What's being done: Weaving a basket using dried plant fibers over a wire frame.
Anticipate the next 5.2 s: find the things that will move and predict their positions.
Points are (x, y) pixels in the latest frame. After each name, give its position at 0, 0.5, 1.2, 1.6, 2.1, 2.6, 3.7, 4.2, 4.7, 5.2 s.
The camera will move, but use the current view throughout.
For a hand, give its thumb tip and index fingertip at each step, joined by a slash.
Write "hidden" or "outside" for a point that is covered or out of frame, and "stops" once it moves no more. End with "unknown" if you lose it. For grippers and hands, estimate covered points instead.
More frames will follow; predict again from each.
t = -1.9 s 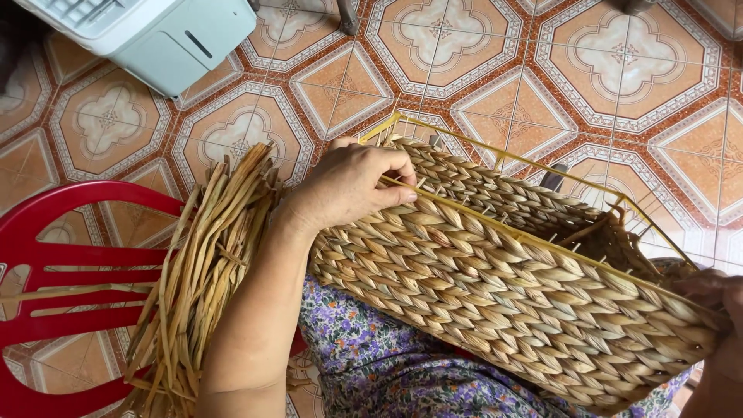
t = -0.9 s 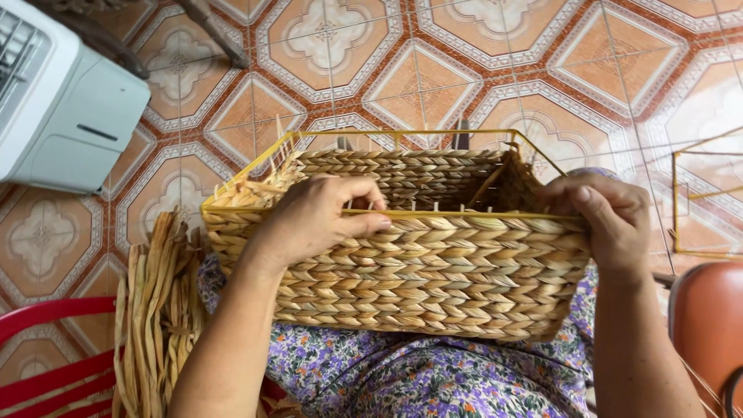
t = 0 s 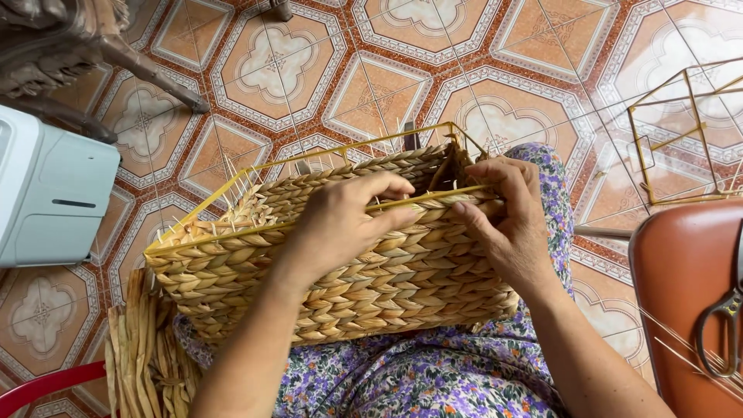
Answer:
woven basket with yellow wire frame: (348, 242) (351, 235) (343, 252) (362, 262) (331, 279) (330, 276) (343, 281) (279, 313) (306, 322) (336, 289)
left hand: (420, 219)/(419, 185) (418, 223)/(416, 214) (405, 225)/(398, 213) (239, 284)/(237, 281) (180, 325)/(161, 311) (167, 254)/(164, 252) (180, 302)/(169, 288) outside/(58, 409) outside (490, 376)/(476, 351)
right hand: (454, 207)/(471, 174) (455, 215)/(470, 189) (464, 215)/(478, 199) (464, 206)/(473, 181) (468, 202)/(477, 182) (457, 208)/(469, 182) (472, 208)/(479, 189) (505, 149)/(485, 133) (430, 109)/(419, 120) (451, 145)/(417, 147)

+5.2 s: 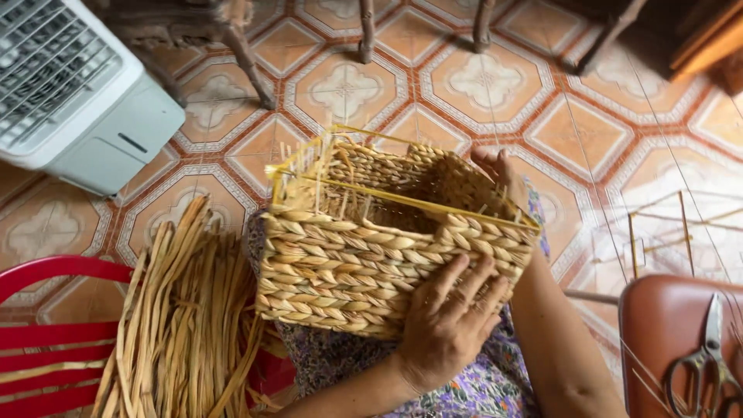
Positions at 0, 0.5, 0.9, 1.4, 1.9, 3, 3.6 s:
woven basket with yellow wire frame: (389, 232) (399, 223) (406, 237) (404, 234) (408, 233) stops
left hand: (502, 322)/(502, 284) (454, 242)/(446, 225) (458, 245)/(450, 241) (468, 259)/(445, 257) (468, 256)/(468, 255) (470, 260)/(491, 239) (484, 264)/(478, 245)
right hand: (509, 150)/(476, 154) (544, 240)/(515, 232) (509, 249)/(515, 250) (503, 262)/(510, 262) (524, 281)/(533, 256) (529, 290)/(508, 262) (530, 294)/(507, 273)

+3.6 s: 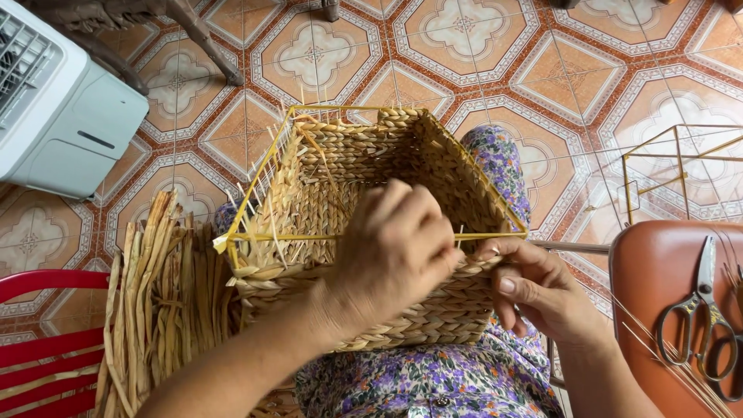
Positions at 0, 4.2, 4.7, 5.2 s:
woven basket with yellow wire frame: (371, 226) hidden hidden (384, 217)
left hand: (451, 254)/(442, 235) (225, 288)/(211, 285) (255, 298)/(250, 302) (112, 296)/(146, 276)

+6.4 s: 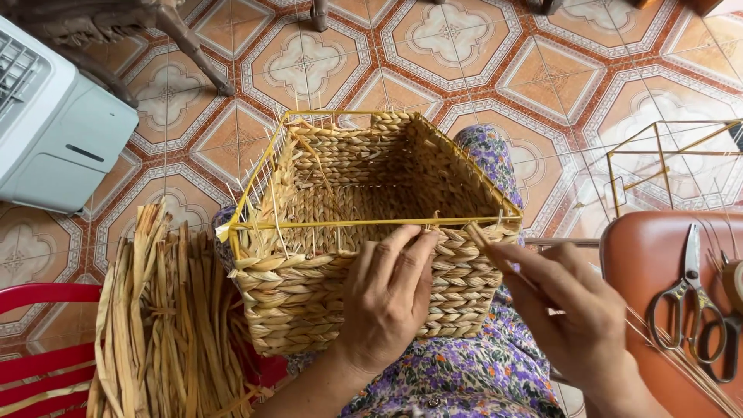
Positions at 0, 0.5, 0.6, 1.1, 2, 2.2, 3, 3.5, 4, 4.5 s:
dried plant fiber strand: (511, 267) (449, 230) (446, 232) (436, 224) (427, 224) (427, 226) (411, 225) (402, 223) (449, 233) (470, 245)
left hand: (426, 258)/(430, 232) (416, 259)/(425, 244) (414, 258)/(421, 244) (412, 245)/(406, 229) (398, 227)/(393, 231) (414, 232)/(402, 231) (321, 244)/(295, 244) (313, 258)/(283, 254) (445, 263)/(446, 244) (439, 240)/(437, 227)
right hand: (509, 280)/(505, 245) (464, 281)/(449, 233) (461, 279)/(448, 230) (460, 247)/(456, 225) (457, 238)/(446, 224) (458, 244)/(445, 228) (454, 251)/(453, 226) (449, 241)/(456, 223) (475, 260)/(472, 245) (479, 254)/(491, 232)

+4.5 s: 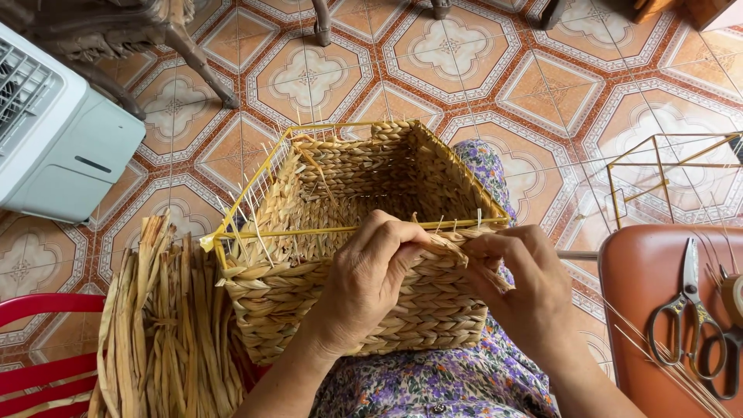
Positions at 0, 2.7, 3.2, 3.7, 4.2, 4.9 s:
woven basket with yellow wire frame: (358, 236) hidden (353, 263) (353, 259) (367, 253) (363, 255)
dried plant fiber strand: (459, 255) (448, 285) (448, 285) (452, 310) (461, 305) (458, 295)
dried plant fiber strand: hidden (95, 304) (433, 355) (445, 307) (457, 264) (473, 274)
left hand: (427, 251)/(424, 238) (102, 348)/(111, 341) (384, 375)/(381, 355) (421, 285)/(417, 262) (430, 279)/(430, 275) (444, 268)/(437, 253)

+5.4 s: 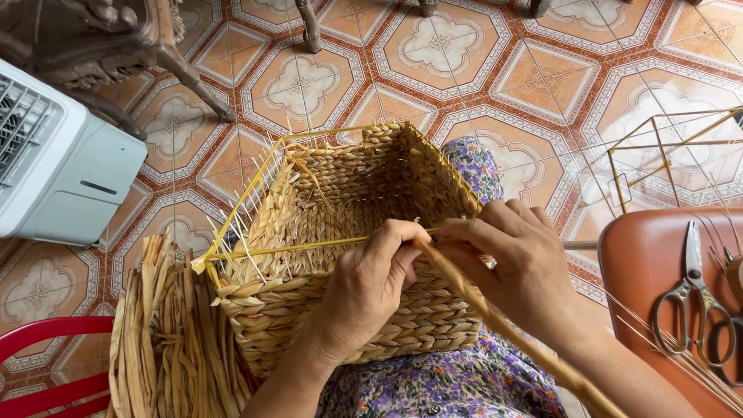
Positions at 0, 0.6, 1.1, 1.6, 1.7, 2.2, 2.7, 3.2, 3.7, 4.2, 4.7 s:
dried plant fiber strand: (505, 327) (479, 290) (469, 261) (543, 207) (534, 190) (541, 233) (466, 257) (494, 284) (555, 246) (508, 261) (518, 272)
dried plant fiber strand: (447, 238) (476, 245) (473, 236) (470, 232) (470, 232) (467, 228) (536, 238) (486, 230) (509, 234) (506, 301) (511, 284)
left hand: (425, 251)/(422, 240) (434, 253)/(448, 237) (443, 242)/(441, 232) (458, 245)/(453, 231) (457, 244)/(452, 230) (445, 243)/(448, 231) (453, 241)/(454, 236) (470, 253)/(468, 227) (477, 270)/(472, 232) (458, 274)/(479, 257) (462, 277)/(476, 260)
right hand: (453, 259)/(444, 240) (497, 252)/(512, 240) (470, 268)/(476, 238) (500, 265)/(486, 246) (501, 247)/(485, 228) (465, 245)/(461, 225) (470, 267)/(479, 249) (495, 238)/(500, 234) (612, 244)/(613, 228) (529, 287)/(529, 273) (512, 272)/(514, 256)

